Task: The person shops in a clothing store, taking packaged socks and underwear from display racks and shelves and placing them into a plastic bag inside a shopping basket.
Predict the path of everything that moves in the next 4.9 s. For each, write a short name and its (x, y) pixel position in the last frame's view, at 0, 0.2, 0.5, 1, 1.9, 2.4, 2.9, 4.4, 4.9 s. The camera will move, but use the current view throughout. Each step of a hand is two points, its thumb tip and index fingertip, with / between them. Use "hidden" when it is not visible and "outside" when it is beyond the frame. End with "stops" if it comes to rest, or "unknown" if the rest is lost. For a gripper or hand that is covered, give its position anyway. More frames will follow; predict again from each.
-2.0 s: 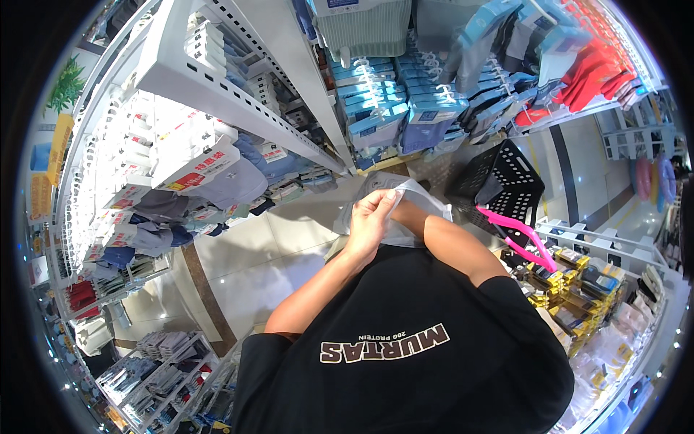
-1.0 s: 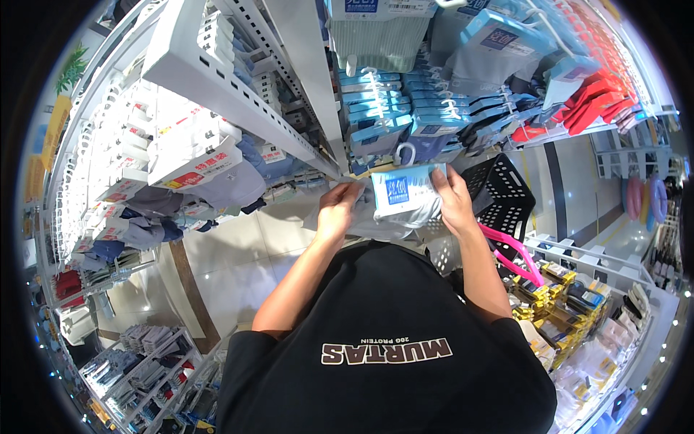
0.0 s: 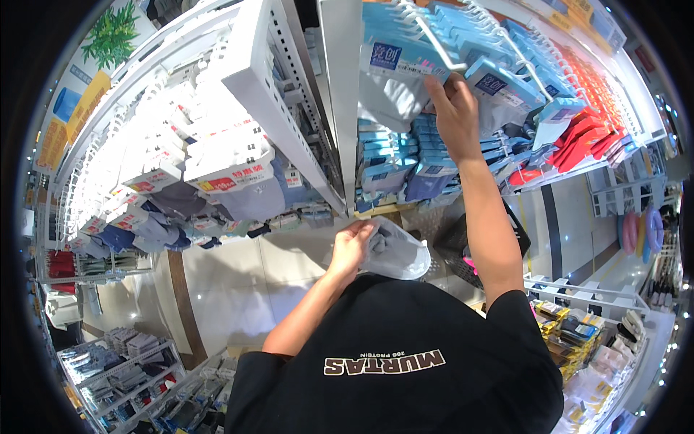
translucent plastic bag: (395, 251) (391, 241) (389, 240) (392, 252) (384, 240) (395, 250) (389, 237) (390, 241) (396, 245)
gray underwear pack with blue header: hidden hidden hidden hidden (420, 193) (405, 88) stops
gray underwear pack with blue header: hidden hidden hidden hidden hidden hidden hidden (412, 223) (423, 106)
left hand: (370, 225)/(377, 225) (364, 216)/(371, 217) (364, 214)/(372, 217) (385, 229)/(392, 234) (362, 209)/(368, 214) (370, 221)/(377, 222) (359, 210)/(368, 212) (370, 208)/(377, 209) (372, 215)/(378, 217)
right hand: (428, 84)/(431, 78) (418, 154)/(421, 146) (372, 243)/(371, 237) (371, 242)/(363, 241) (458, 175)/(443, 164) (463, 73)/(450, 67) (402, 202)/(402, 199) (430, 212)/(423, 210) (469, 99)/(456, 92)

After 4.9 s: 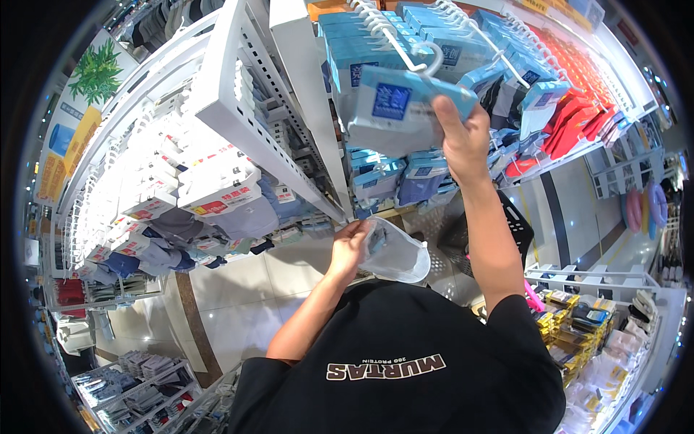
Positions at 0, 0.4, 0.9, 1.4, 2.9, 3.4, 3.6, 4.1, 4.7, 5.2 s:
translucent plastic bag: (394, 252) (397, 250) (396, 248) (403, 261) (391, 254) (417, 262) (439, 255) (527, 243) (515, 259) (511, 253)
gray underwear pack with blue header: (403, 112) (381, 102) (379, 100) (379, 100) hidden hidden hidden hidden hidden hidden
left hand: (367, 224)/(374, 225) (370, 226)/(377, 225) (381, 226)/(388, 227) (393, 237)/(399, 241) (364, 232)/(370, 233) (397, 230)/(403, 236) (427, 238)/(431, 236) (489, 234)/(493, 231) (524, 299)/(530, 282) (513, 290)/(512, 285)
right hand: (442, 99)/(431, 94) (399, 120)/(407, 117) (379, 255)/(379, 248) (378, 252)/(375, 251) (418, 118)/(414, 113) (423, 267)/(436, 246) (462, 261)/(462, 253) (549, 262)/(552, 248) (521, 280)/(522, 278) (524, 269)/(525, 267)

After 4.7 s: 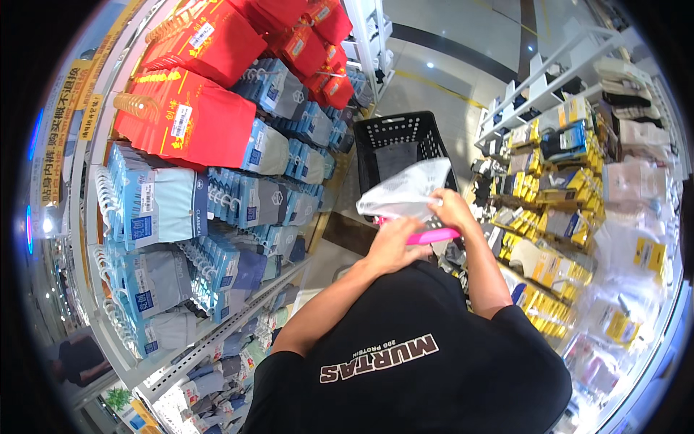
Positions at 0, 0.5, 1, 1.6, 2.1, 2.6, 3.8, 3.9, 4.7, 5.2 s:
translucent plastic bag: (404, 192) (396, 190) (419, 117) (419, 117) (419, 117) (419, 117) (419, 117) (419, 117) (418, 122) (410, 105)
black shopping basket with pink handle: (401, 161) (397, 153) (396, 145) (403, 126) (406, 112) (413, 94) (437, 81) (438, 82) (440, 67) (439, 61)
left hand: (427, 248)/(420, 223) (421, 234)/(417, 228) (410, 210)/(407, 205) (395, 168)/(390, 164) (397, 143)/(392, 136) (411, 110)/(404, 105) (493, 78)/(485, 84) (488, 75)/(481, 82) (428, 87)/(427, 85) (441, 76)/(441, 73)
right hand: (432, 204)/(434, 196) (425, 188)/(428, 181) (420, 213)/(433, 203) (411, 176)/(422, 168) (409, 149)/(423, 144) (422, 117)/(436, 114) (494, 73)/(503, 78) (493, 76)/(502, 80) (507, 65)/(513, 73) (492, 56)/(497, 58)

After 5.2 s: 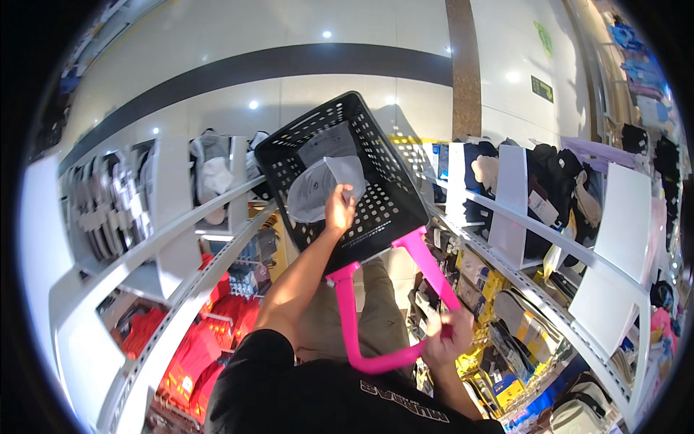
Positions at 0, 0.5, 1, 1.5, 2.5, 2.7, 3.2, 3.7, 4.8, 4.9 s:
translucent plastic bag: (323, 188) (283, 165) (297, 257) (289, 307) (308, 312) (303, 321) (314, 327) (306, 328) (299, 358) (298, 358)
black shopping basket with pink handle: (342, 182) (359, 216) (367, 243) outside stops
bunch of red underwear packs: outside outside outside outside outside outside outside outside (295, 416) (299, 415)
left hand: (352, 198)/(350, 190) (279, 277)/(265, 254) outside outside (300, 427)/(302, 421) (290, 428)/(296, 425) (289, 427)/(298, 424) (290, 425)/(298, 421) outside/(285, 429) (280, 433)/(286, 428)
right hand: (434, 316)/(442, 324) (396, 284)/(411, 284) (391, 275)/(398, 257) outside (295, 427)/(291, 419) (293, 429)/(286, 421) outside outside outside outside/(291, 433)

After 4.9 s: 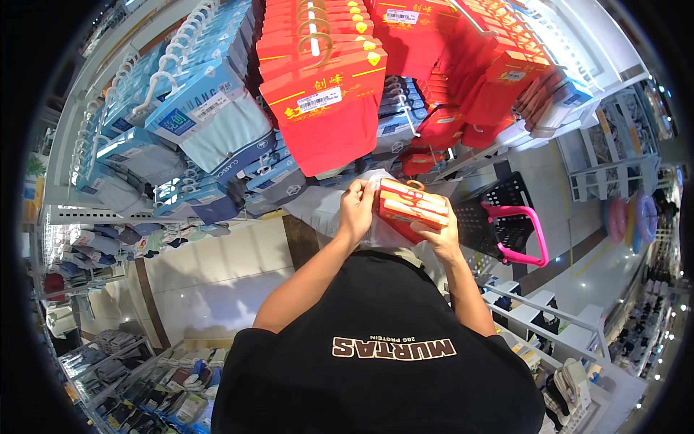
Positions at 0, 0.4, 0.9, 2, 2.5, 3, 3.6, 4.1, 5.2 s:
translucent plastic bag: (338, 212) (370, 215) (389, 213) (375, 229) (373, 231) (377, 233) (383, 233) (381, 237) (379, 216)
bunch of red underwear packs: (412, 209) (403, 207) (380, 211) (368, 231) (367, 233) (368, 236) (371, 234) (373, 239) hidden
bunch of red underwear packs: (408, 38) (408, 38) (408, 38) (408, 38) (408, 40) (402, 31) (403, 41) (463, 120) (396, 215)
left hand: (371, 184)/(376, 192) (363, 186)/(371, 191) (421, 239)/(421, 245) (368, 209)/(365, 213) (360, 210)/(357, 216) (360, 211)/(359, 217) (369, 211)/(366, 216) (369, 215)/(366, 221) (372, 185)/(377, 188)
right hand: (413, 229)/(427, 199) (406, 224)/(420, 199) (396, 237)/(396, 227) (414, 46)/(454, 26) (411, 32)/(429, 20) (402, 26)/(426, 10) (413, 36)/(421, 15) (483, 127)/(491, 84) (399, 229)/(407, 207)

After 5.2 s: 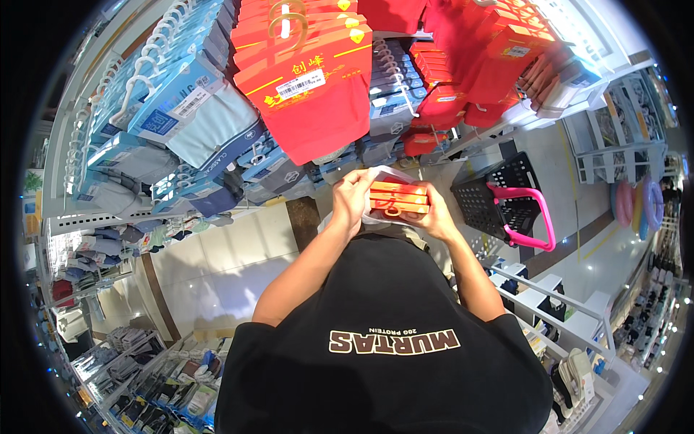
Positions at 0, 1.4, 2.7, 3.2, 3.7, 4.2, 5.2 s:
translucent plastic bag: (380, 201) (371, 219) (353, 221) (371, 206) (383, 215) (450, 217) (552, 204)
bunch of red underwear packs: (398, 199) (373, 215) hidden hidden hidden hidden hidden
bunch of red underwear packs: (390, 15) outside (413, 186) (388, 205) (391, 217) (458, 224) (548, 203)
left hand: (371, 169)/(377, 172) (359, 195)/(364, 197) (373, 174)/(382, 177) (382, 183)/(386, 182) (388, 195)/(393, 196) (468, 192)/(471, 196) (561, 186)/(556, 184)
right hand: (401, 214)/(409, 191) outside (432, 202)/(429, 163) (390, 220)/(395, 198) (385, 237)/(390, 216) (469, 237)/(472, 232) (555, 218)/(555, 213)

